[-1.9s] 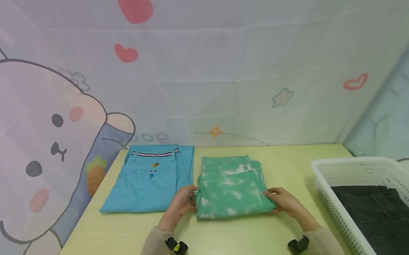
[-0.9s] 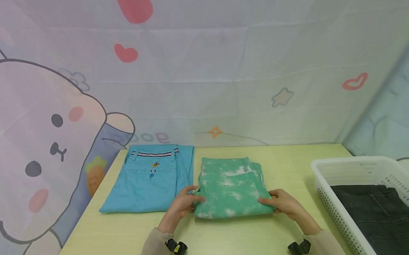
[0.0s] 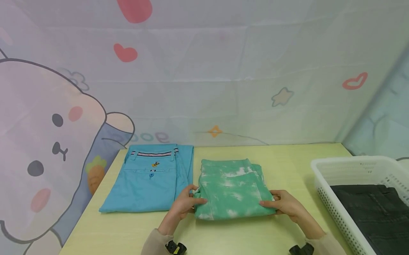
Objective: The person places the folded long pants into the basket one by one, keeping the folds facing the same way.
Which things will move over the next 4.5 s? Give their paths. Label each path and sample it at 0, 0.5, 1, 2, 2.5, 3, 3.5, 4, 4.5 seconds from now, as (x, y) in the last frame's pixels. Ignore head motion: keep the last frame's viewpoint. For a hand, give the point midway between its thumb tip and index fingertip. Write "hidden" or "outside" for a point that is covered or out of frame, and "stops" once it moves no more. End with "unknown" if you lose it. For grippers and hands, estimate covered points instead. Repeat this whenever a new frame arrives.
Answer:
folded green tie-dye pants: (233, 191) (234, 191) (234, 191) (236, 190) (238, 189) (242, 187) (247, 185) (254, 183) (263, 181)
left hand: (203, 190) (203, 191) (202, 190) (204, 189) (206, 189) (209, 190) (213, 190) (217, 187) (222, 187)
right hand: (257, 192) (259, 192) (259, 193) (261, 194) (263, 194) (267, 193) (273, 192) (281, 192) (291, 193)

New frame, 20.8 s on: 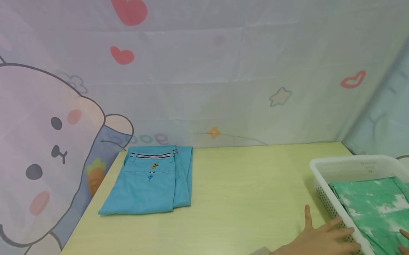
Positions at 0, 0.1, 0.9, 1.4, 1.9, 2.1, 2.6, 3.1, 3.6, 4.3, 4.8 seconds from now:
left hand: (345, 248) (341, 245) (304, 225) (286, 216) (271, 211) (268, 209) (260, 205) (252, 202) (242, 198) (231, 197) (218, 188)

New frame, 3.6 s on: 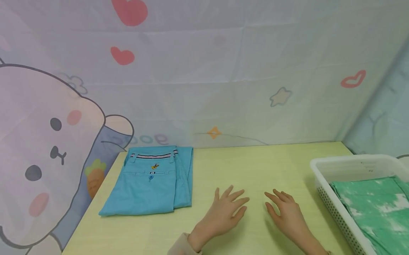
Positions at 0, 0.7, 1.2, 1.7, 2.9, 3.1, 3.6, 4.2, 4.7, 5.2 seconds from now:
left hand: (244, 198) (232, 197) (219, 189) (205, 183) (172, 179) (163, 179) (145, 180) (132, 181) (121, 180) (119, 183)
right hand: (261, 194) (252, 190) (240, 189) (230, 192) (215, 197) (213, 197) (208, 196) (201, 196) (198, 194) (196, 193)

